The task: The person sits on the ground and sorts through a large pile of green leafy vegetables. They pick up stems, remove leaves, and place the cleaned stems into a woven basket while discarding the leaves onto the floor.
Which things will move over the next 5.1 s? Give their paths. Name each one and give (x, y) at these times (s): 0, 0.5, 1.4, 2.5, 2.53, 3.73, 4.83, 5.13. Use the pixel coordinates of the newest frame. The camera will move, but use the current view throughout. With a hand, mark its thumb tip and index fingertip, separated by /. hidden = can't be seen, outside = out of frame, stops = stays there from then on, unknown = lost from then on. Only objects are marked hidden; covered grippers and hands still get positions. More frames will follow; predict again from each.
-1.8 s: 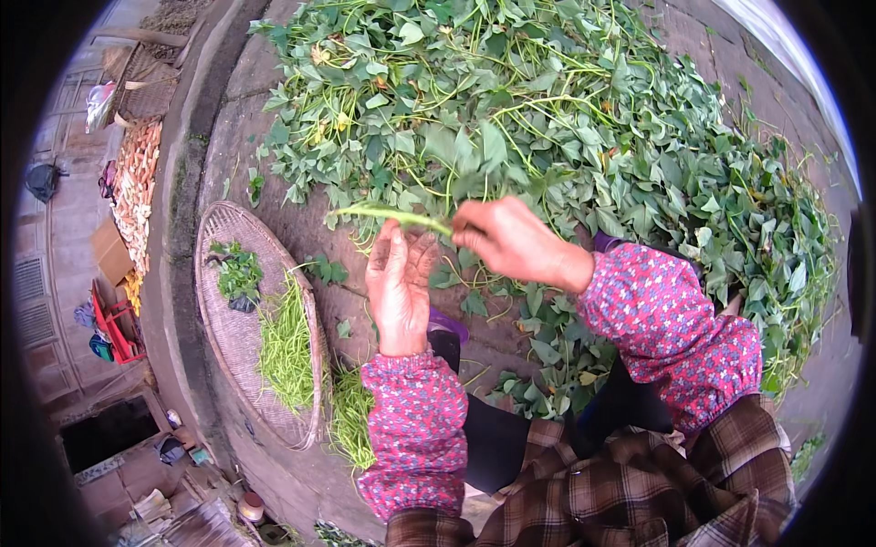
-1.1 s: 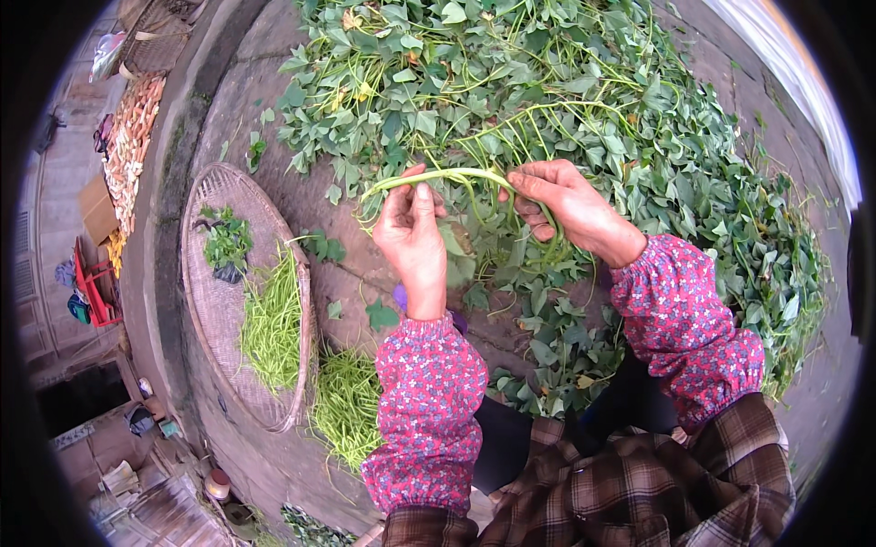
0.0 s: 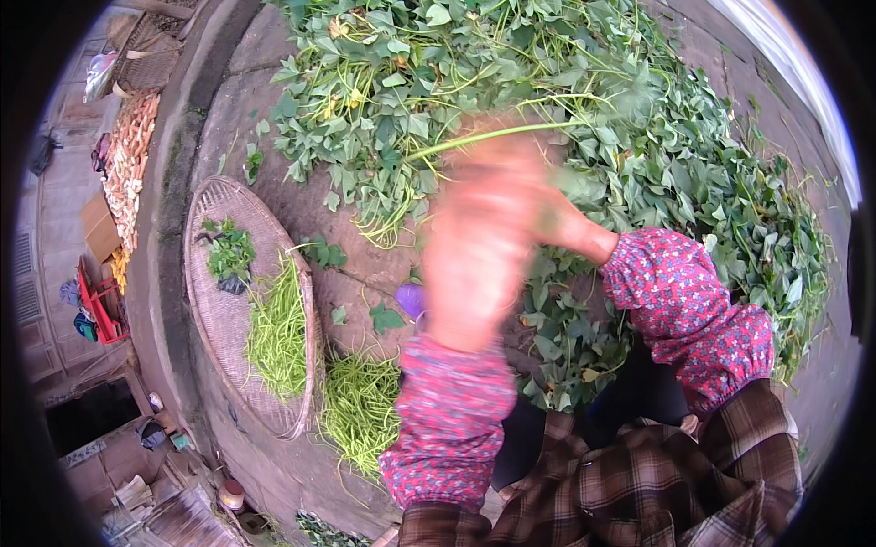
long green vine: (547, 127) (470, 167) (487, 179) (516, 131) (514, 132) (504, 159) (554, 104) (488, 170)
bunch of green leaf stalks: hidden hidden hidden (448, 210) (466, 210) (363, 209) (309, 257) (450, 215)
left hand: (469, 184)/(491, 142) (448, 174)/(446, 170) (432, 184)/(429, 174) (489, 196)/(475, 199) (504, 201)/(489, 201) (368, 197)/(379, 209) (248, 265)/(261, 256) (490, 204)/(481, 203)
right hand: (503, 200)/(497, 190) (488, 165)/(482, 191) (496, 169)/(490, 201) (530, 136)/(514, 154) (526, 139)/(511, 155) (514, 179)/(514, 198) (559, 115)/(550, 133) (502, 177)/(503, 194)

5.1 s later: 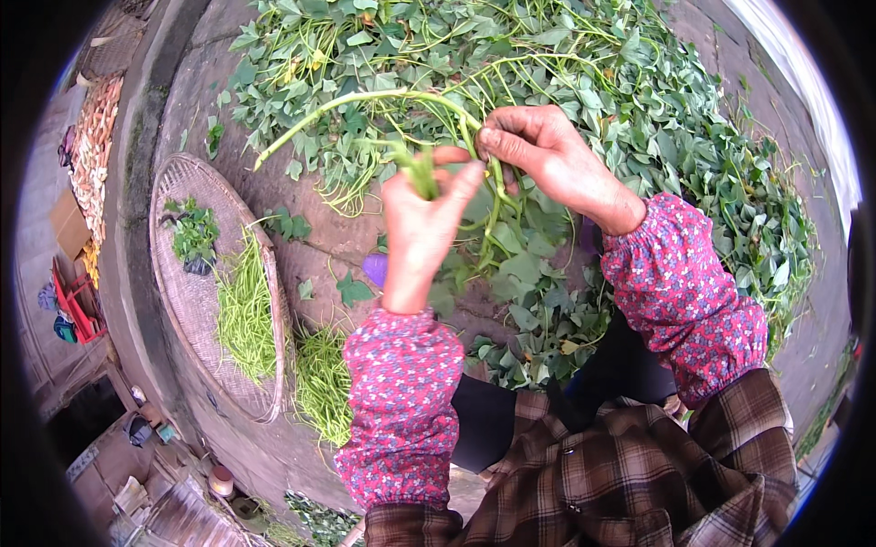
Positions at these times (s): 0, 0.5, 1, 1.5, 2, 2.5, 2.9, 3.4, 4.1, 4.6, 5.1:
long green vine: (467, 126) (518, 103) (508, 116) (466, 132) (451, 132) (493, 132) (431, 144) (426, 154) (409, 148) (479, 118) (470, 151)
bunch of green leaf stalks: (423, 178) (289, 198) (462, 195) (416, 208) (421, 195) (438, 190) (397, 199) (381, 213) (384, 187) (431, 189) (441, 204)
small bunch of leafy stalks: hidden hidden hidden (600, 30) (502, 133) (547, 71) (513, 107) (591, 25) (472, 179) (524, 87) (500, 115)
left hand: (469, 164)/(458, 164) (312, 171)/(324, 185) (494, 192)/(480, 187) (460, 190)/(466, 183) (459, 175)/(463, 175) (472, 183)/(475, 179) (441, 175)/(438, 179) (423, 187)/(427, 191) (412, 153)/(411, 166) (467, 168)/(486, 190) (480, 191)/(483, 205)
right hand: (484, 133)/(485, 154) (513, 100)/(508, 125) (508, 96)/(504, 114) (606, 36)/(599, 38) (492, 152)/(487, 153) (554, 71)/(554, 66) (481, 130)/(487, 123) (580, 35)/(582, 40) (465, 199)/(468, 186) (495, 103)/(494, 121) (512, 110)/(509, 104)

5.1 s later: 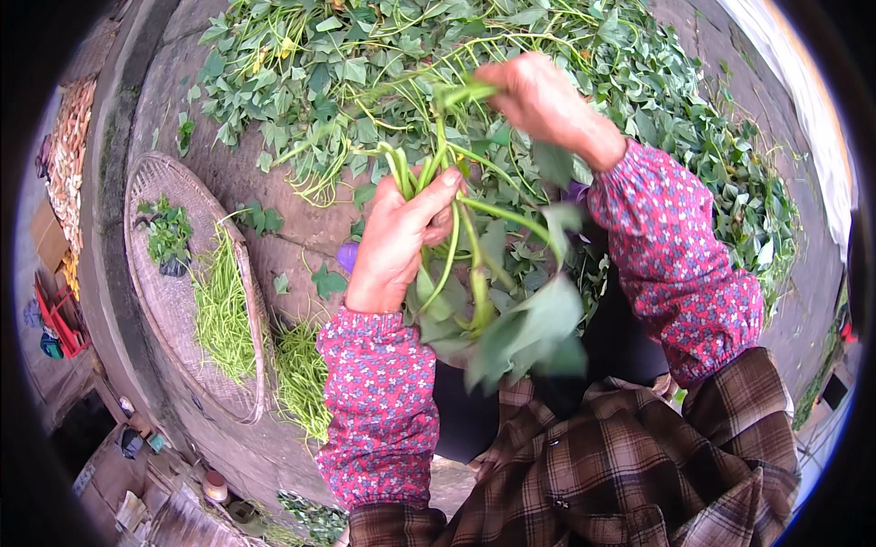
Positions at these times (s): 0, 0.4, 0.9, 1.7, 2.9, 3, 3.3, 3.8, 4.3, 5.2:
long green vine: (441, 130) (350, 144) (358, 128) (444, 98) (342, 113) (337, 119) (358, 110) (392, 109) (360, 116) (470, 72)
bunch of green leaf stalks: (411, 185) (345, 179) (355, 170) (358, 172) (363, 179) (340, 178) (374, 171) (404, 186) (351, 169) (412, 175)
small bunch of leafy stalks: (472, 93) (555, 20) (460, 133) (518, 89) (500, 69) (535, 44) (468, 156) hidden hidden hidden
left hand: (451, 170)/(456, 184) (376, 143)/(381, 158) (385, 133)/(391, 143) (387, 146)/(400, 155) (366, 138)/(389, 128) (345, 139)/(373, 126) (396, 147)/(419, 142) (457, 166)/(473, 154) (387, 137)/(408, 143) (452, 168)/(447, 161)
right hand: (485, 87)/(482, 81) (534, 26)/(539, 40) (447, 175)/(458, 156) (485, 127)/(485, 138) (460, 92)/(469, 111) (488, 64)/(491, 80) (464, 138)/(447, 113) (484, 168)/(446, 163) (465, 122)/(452, 129) (469, 87)/(467, 106)

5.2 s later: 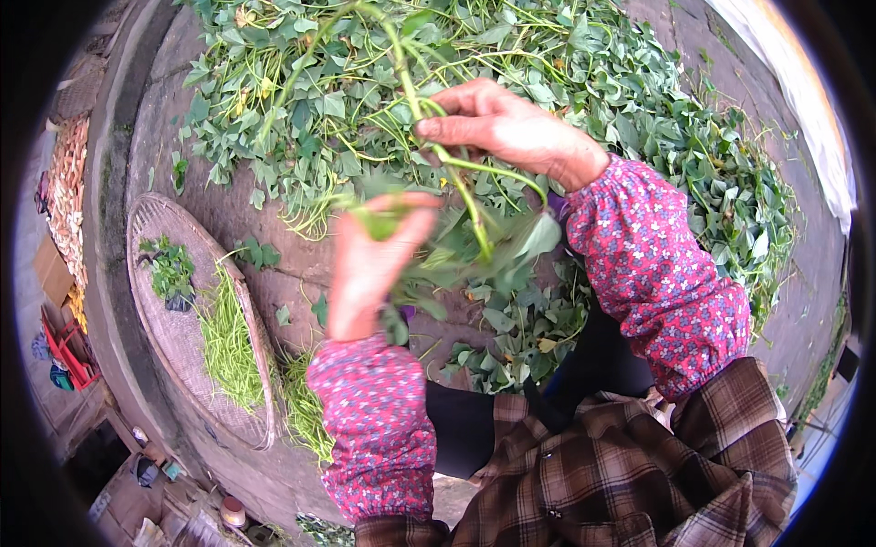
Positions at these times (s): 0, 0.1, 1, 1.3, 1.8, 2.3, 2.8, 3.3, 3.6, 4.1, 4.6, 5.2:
long green vine: (418, 116) (381, 155) (317, 192) (315, 199) (316, 193) (304, 213) (280, 231) (327, 177) (363, 142) (429, 87) hidden hidden
bunch of green leaf stalks: (379, 222) (424, 232) (328, 234) (328, 239) (332, 235) (340, 253) (328, 263) (444, 273) (473, 334) (506, 247) (306, 310) (358, 242)
leafy vine tip: hidden hidden hidden hidden hidden (456, 147) (492, 90) (263, 189) (166, 271) hidden hidden hidden
left hand: (415, 211)/(411, 203) (472, 222)/(477, 213) (348, 188)/(344, 205) (343, 190)/(340, 210) (348, 189)/(343, 203) (326, 198)/(324, 216) (325, 229)/(322, 240) (451, 262)/(459, 269) (435, 252)/(439, 237) (518, 249)/(504, 231) (230, 288)/(229, 271) (304, 237)/(314, 165)
right hand: (416, 134)/(420, 150) (389, 165)/(393, 180) (424, 199)/(417, 194) (410, 202)/(413, 183) (415, 199)/(422, 195) (411, 118)/(401, 129) (469, 77)/(468, 71) (255, 187)/(252, 177) (177, 267)/(163, 253) (511, 134)/(503, 126) (800, 211)/(806, 203) (398, 274)/(398, 257)

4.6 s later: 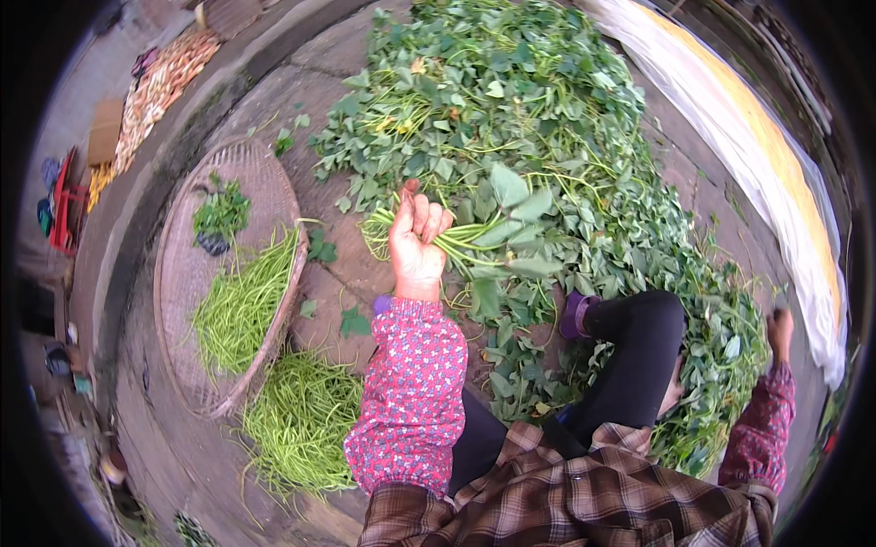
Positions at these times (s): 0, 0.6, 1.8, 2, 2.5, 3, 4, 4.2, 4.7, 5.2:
bunch of green leaf stalks: (445, 235) (496, 215) (491, 215) (494, 220) (456, 206) (455, 207) (457, 212) (456, 213) (458, 211) (454, 200)
left hand: (403, 193)/(416, 182) (487, 185)/(491, 166) (482, 224)/(481, 214) (483, 231)/(483, 218) (456, 182)/(468, 190) (425, 177)/(440, 184) (440, 181)/(451, 188) (437, 181)/(448, 189) (445, 181)/(456, 189) (464, 174)/(474, 189)
right hand: (769, 314)/(774, 308) (504, 248)/(503, 243) (529, 200)/(530, 197) (535, 205)/(540, 207) (580, 167)/(586, 179) (507, 221)/(508, 214) (488, 235)/(492, 213) (489, 233)/(488, 214) (494, 231)/(494, 220) (500, 236)/(502, 238)

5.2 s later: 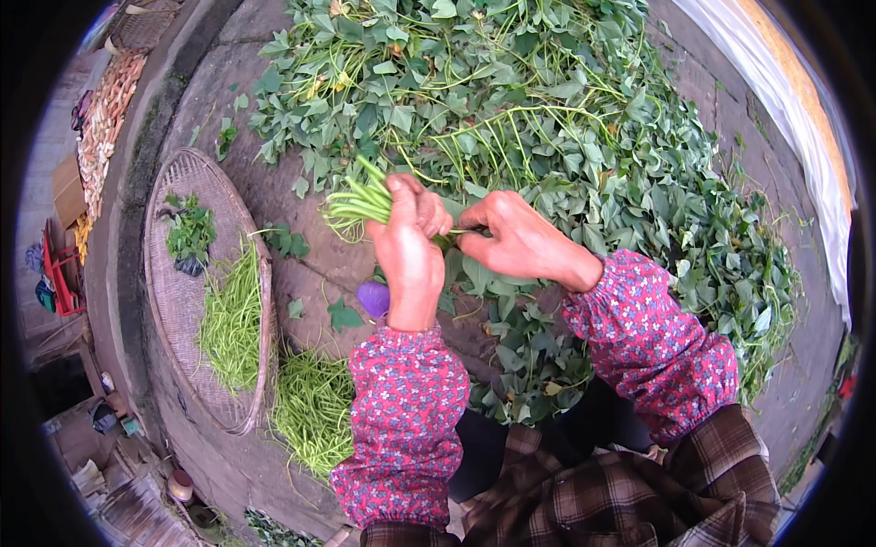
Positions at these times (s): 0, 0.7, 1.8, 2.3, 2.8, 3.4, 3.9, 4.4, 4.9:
bunch of green leaf stalks: (390, 212) (365, 223) (401, 218) (344, 221) (383, 223) (375, 228) (387, 220) (362, 225) (368, 220)
handful of green leaves: hidden hidden hidden (462, 305) (464, 237) (530, 189) (486, 242) (543, 192) (445, 252)
left hand: (392, 174)/(414, 192) (341, 186)/(367, 194) (366, 173)/(392, 183) (284, 190)/(310, 190) (308, 184)/(329, 188) (308, 188)/(331, 189) (314, 186)/(334, 190) (300, 200)/(306, 216) (293, 205)/(315, 221)
right hand: (468, 245)/(473, 241) (496, 171)/(494, 179) (465, 239)/(475, 236) (453, 314)/(467, 316) (471, 225)/(463, 208) (530, 136)/(519, 149) (480, 221)/(478, 212) (526, 149)/(514, 157) (440, 237)/(442, 224)

